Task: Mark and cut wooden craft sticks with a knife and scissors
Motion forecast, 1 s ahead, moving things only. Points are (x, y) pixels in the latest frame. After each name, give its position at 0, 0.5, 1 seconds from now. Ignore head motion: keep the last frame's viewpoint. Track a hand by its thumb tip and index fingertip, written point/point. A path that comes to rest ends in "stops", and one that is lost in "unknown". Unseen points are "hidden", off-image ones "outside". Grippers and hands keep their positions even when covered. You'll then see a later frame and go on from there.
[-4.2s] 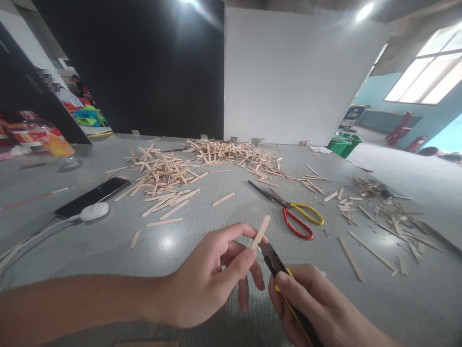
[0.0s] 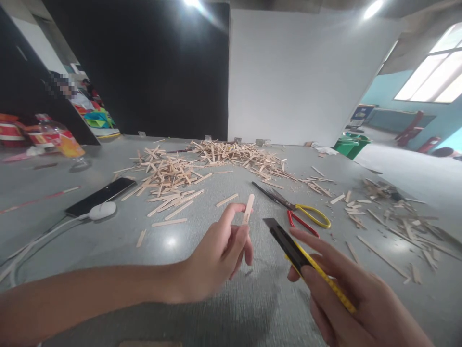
yellow and black utility knife: (307, 264) (318, 260) (319, 256)
wooden craft stick: (248, 212) (281, 260) (279, 259)
left hand: (252, 223)/(251, 217) (258, 261)/(282, 255) (264, 262)/(274, 259)
right hand: (300, 260)/(284, 236) (290, 247)/(288, 255) (290, 245)/(288, 240)

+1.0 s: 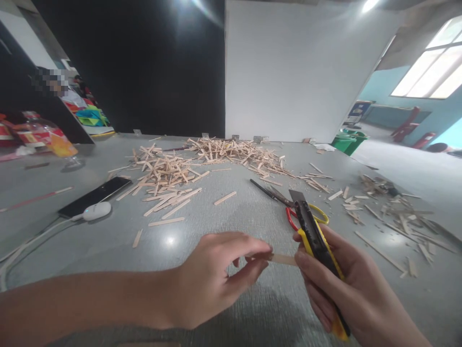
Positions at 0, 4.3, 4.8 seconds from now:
yellow and black utility knife: (318, 254) (291, 266) (289, 263)
wooden craft stick: (278, 258) (252, 224) (252, 225)
left hand: (263, 261)/(273, 258) (257, 239)/(254, 240) (256, 245)/(256, 242)
right hand: (289, 244)/(287, 238) (292, 274)/(275, 243) unknown

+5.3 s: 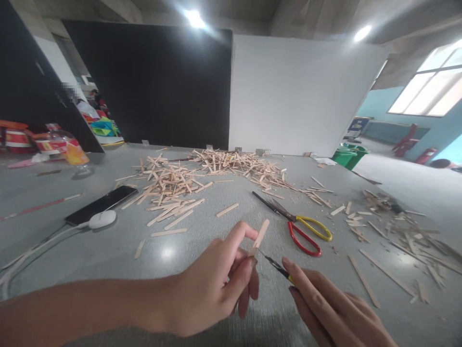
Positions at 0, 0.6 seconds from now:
yellow and black utility knife: (290, 277) (302, 271)
wooden craft stick: (259, 237) (260, 227)
left hand: (263, 260)/(260, 259) (246, 231)/(252, 237)
right hand: (307, 303)/(290, 265) (306, 279)/(290, 250)

